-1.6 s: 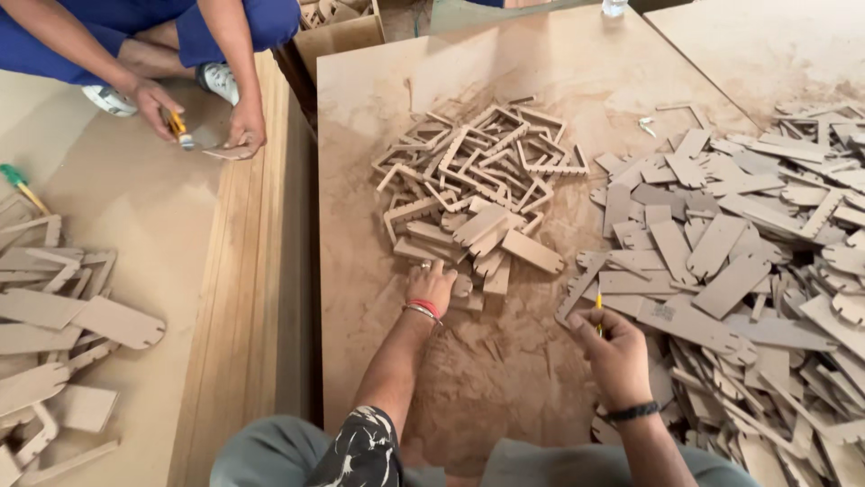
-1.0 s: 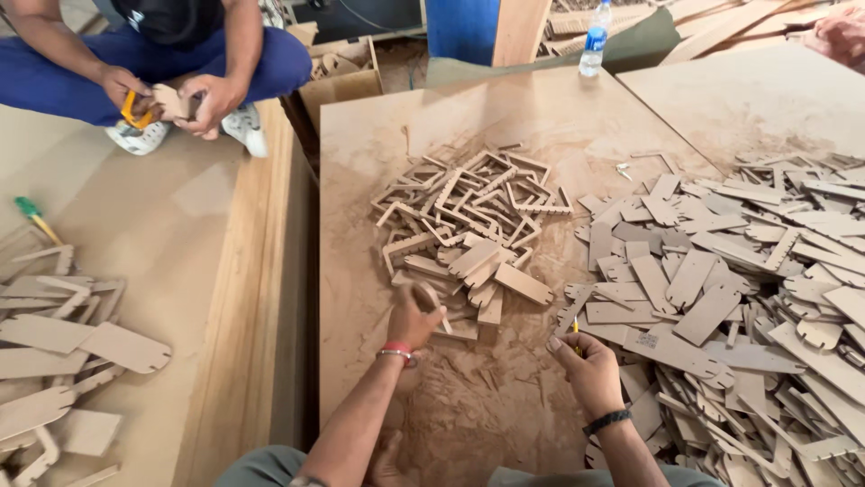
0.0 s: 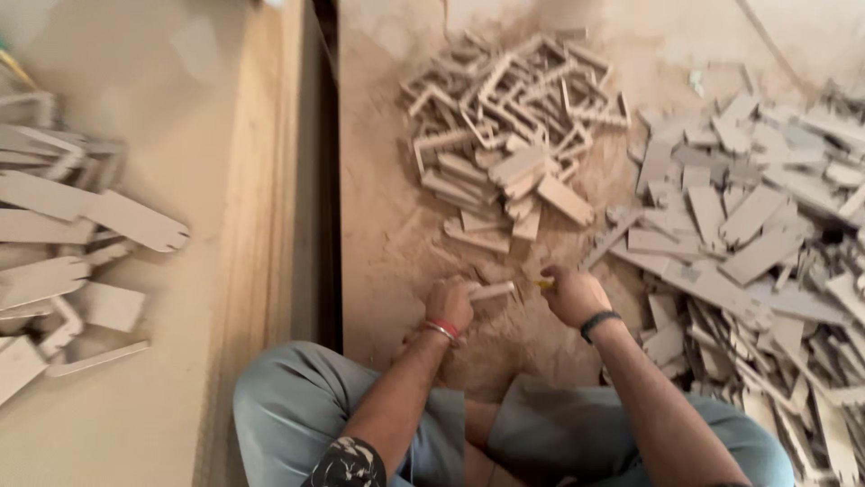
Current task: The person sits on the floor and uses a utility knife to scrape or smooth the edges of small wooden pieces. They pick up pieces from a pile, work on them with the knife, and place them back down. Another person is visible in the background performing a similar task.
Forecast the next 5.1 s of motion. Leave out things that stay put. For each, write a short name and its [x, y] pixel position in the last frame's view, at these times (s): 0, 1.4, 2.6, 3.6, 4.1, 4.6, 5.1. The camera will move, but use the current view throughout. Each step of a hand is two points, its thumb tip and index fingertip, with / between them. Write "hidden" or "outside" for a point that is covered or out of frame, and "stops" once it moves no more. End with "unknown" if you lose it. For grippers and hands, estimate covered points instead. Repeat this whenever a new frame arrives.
yellow utility knife: [543, 284] [517, 285] [496, 284] [510, 293] [521, 279] [505, 287] [499, 289]
right hand: [544, 290]/[543, 276] [515, 288]/[516, 281] [517, 290]/[507, 283] [516, 296]/[516, 292] [527, 280]/[526, 275] [515, 290]/[510, 284] [512, 289]/[507, 287]

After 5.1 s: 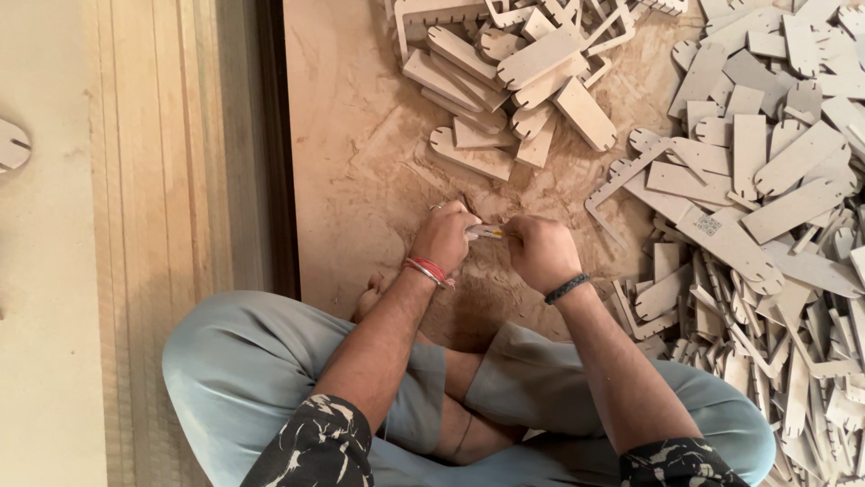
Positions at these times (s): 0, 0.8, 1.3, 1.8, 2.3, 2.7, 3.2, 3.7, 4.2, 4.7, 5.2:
yellow utility knife: [496, 234] [491, 232] [489, 233] [487, 234] [485, 242] [477, 243] [485, 254] [476, 247] [491, 248] [487, 245] [490, 240]
stack of notched wooden slats: [478, 231] [476, 231] [471, 232] [475, 226] [467, 264] [472, 261] [475, 261] [473, 247] [478, 253] [471, 246] [474, 245]
notched wooden slat: [477, 234] [474, 234] [469, 235] [471, 228] [465, 265] [469, 263] [472, 264] [470, 249] [474, 257] [467, 247] [466, 247]
left hand: [468, 230]/[478, 222] [473, 232]/[478, 222] [464, 231]/[476, 221] [468, 225]/[465, 214] [482, 224]/[472, 216] [473, 219]/[462, 213] [475, 219]/[461, 214] [475, 220]/[460, 214] [487, 239]/[455, 217] [488, 230]/[472, 216] [478, 229]/[479, 215]
right hand: [513, 236]/[506, 232] [505, 240]/[503, 236] [481, 247]/[477, 229] [494, 238]/[495, 232] [485, 242]/[489, 242] [479, 244]/[483, 242] [486, 257]/[490, 252] [483, 255]/[486, 256] [493, 249]/[495, 245] [489, 248]/[491, 246] [494, 243]/[494, 240]

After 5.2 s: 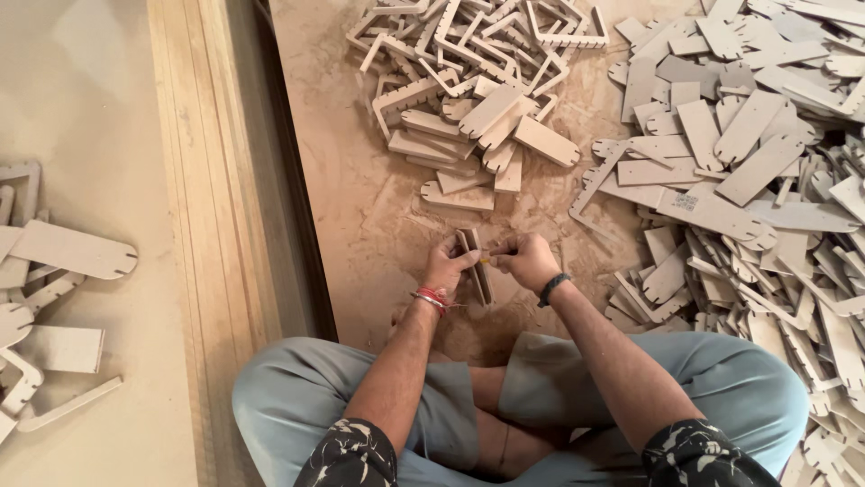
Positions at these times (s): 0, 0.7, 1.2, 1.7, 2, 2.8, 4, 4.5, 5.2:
yellow utility knife: [491, 257] [494, 257] [505, 246] [634, 229] [725, 217] [561, 225] [522, 260] [516, 258] [522, 263]
stack of notched wooden slats: [480, 266] [478, 247] [476, 248] [476, 248] [476, 249] [477, 263] [499, 265] stops
notched wooden slat: [473, 269] [461, 260] [442, 249] [519, 211] hidden hidden hidden hidden hidden
left hand: [478, 251]/[477, 239] [470, 250]/[467, 236] [427, 216]/[439, 211] [444, 231]/[452, 233] [460, 264]/[469, 243] [451, 267]/[455, 258] [476, 268]/[485, 261] [474, 268]/[484, 263] [482, 265]/[486, 261]
right hand: [494, 258]/[495, 256] [495, 260]/[494, 254] [500, 241]/[502, 240] [558, 242]/[562, 247] [748, 204]/[702, 202] [558, 231]/[566, 221] [532, 263]/[527, 257] [533, 257]/[525, 252] [530, 264]/[528, 259]

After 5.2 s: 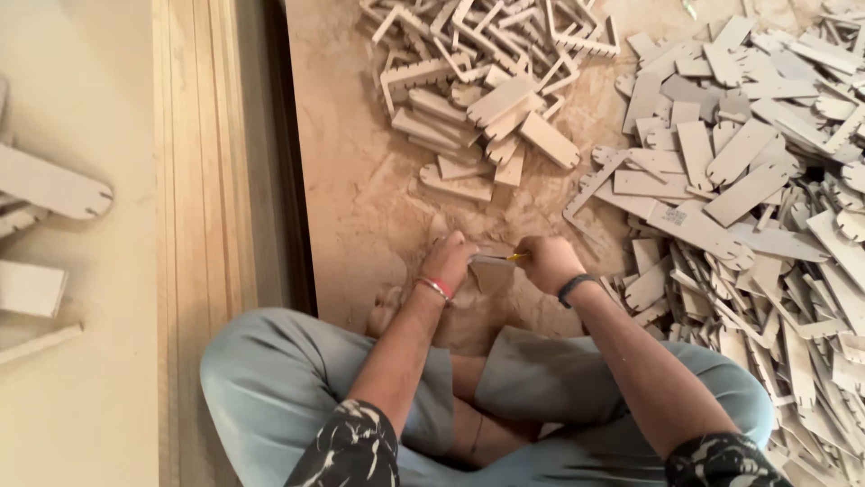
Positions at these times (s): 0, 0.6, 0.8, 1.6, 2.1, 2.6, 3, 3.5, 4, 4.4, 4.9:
yellow utility knife: [514, 257] [545, 244] [515, 252] [501, 255] [489, 247] [491, 246] [493, 245] [496, 244] [489, 245] [477, 247] [497, 250]
stack of notched wooden slats: [487, 262] [501, 259] [488, 260] [484, 261] [485, 258] [485, 258] [483, 259] [487, 257] [475, 251] [468, 251] [479, 267]
left hand: [472, 255]/[477, 252] [479, 261]/[479, 259] [474, 263]/[480, 256] [474, 262]/[479, 255] [478, 261]/[480, 251] [477, 260]/[480, 254] [476, 259]/[478, 251] [493, 232]/[479, 218] [483, 233]/[472, 225] [474, 232]/[459, 220] [472, 236]/[459, 227]
right hand: [522, 259]/[520, 253] [543, 246]/[543, 239] [523, 254]/[520, 248] [513, 256]/[509, 251] [493, 251]/[495, 241] [488, 260]/[497, 245] [484, 256]/[490, 244] [501, 249]/[507, 247] [490, 244]/[495, 245] [480, 250]/[489, 253] [505, 251]/[509, 249]

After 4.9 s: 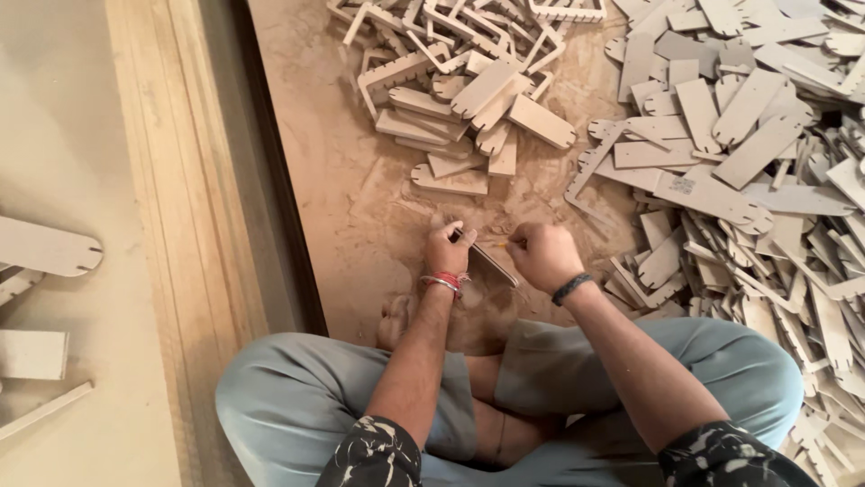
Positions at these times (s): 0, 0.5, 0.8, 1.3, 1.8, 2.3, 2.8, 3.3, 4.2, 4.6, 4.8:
yellow utility knife: [501, 243] [496, 254] [497, 257] [504, 248] [510, 240] [506, 245] [503, 250] [505, 248] [487, 252] [516, 260] [505, 266]
stack of notched wooden slats: [487, 260] [483, 256] [483, 254] [479, 248] [494, 245] [479, 240] [491, 251] [490, 247] [472, 242] [480, 255] [480, 254]
left hand: [475, 229]/[460, 221] [477, 231]/[461, 223] [476, 230]/[459, 222] [479, 232]/[460, 219] [487, 225]/[458, 221] [487, 236]/[464, 224] [495, 228]/[453, 213] [494, 235]/[484, 224] [485, 238]/[450, 218] stops
right hand: [510, 244]/[514, 241] [504, 254]/[506, 252] [502, 257]/[504, 254] [497, 260]/[499, 257] [510, 244]/[512, 240] [505, 249]/[506, 246] [510, 254]/[512, 251] [511, 254]/[514, 248] [490, 254]/[498, 255] [519, 260]/[524, 258] [510, 266]/[515, 263]

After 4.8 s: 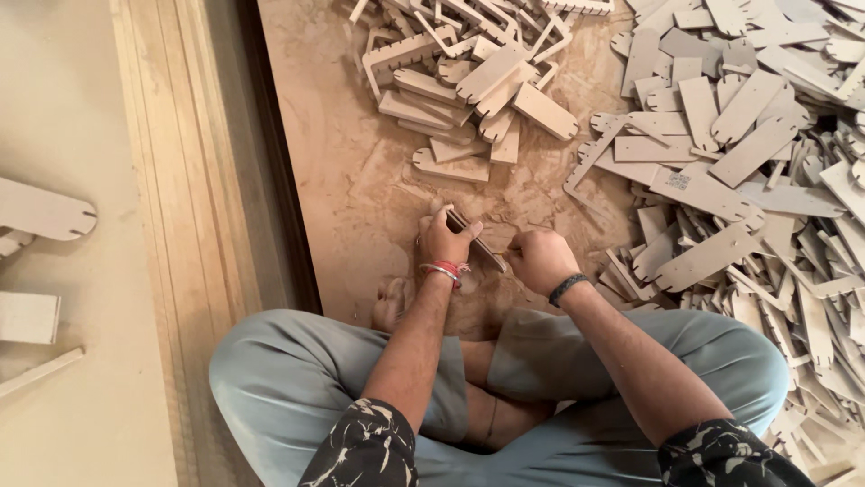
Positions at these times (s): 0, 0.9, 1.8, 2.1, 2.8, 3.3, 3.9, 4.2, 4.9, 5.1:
yellow utility knife: [503, 253] hidden [493, 248] [491, 243] [499, 240] [494, 231] [497, 225] [501, 224] [490, 226] [491, 227]
stack of notched wooden slats: [477, 241] [473, 233] [472, 235] [468, 232] [470, 225] [476, 216] [477, 219] [480, 219] [473, 218] [472, 220]
left hand: [480, 225]/[450, 207] [482, 226]/[449, 206] [484, 227]/[443, 200] [476, 221]/[461, 209] [478, 224]/[474, 200] [486, 217]/[468, 198] [486, 217]/[477, 192] [486, 220]/[479, 189] [484, 208]/[475, 208] [474, 208]/[470, 200]
right hand: [507, 253]/[512, 250] [490, 256]/[506, 254] [493, 245]/[502, 245] [490, 245]/[496, 242] [496, 238]/[504, 241] [497, 236]/[502, 236] [499, 233]/[499, 229] [501, 232]/[504, 228] [493, 234]/[496, 230] [501, 227]/[503, 225]

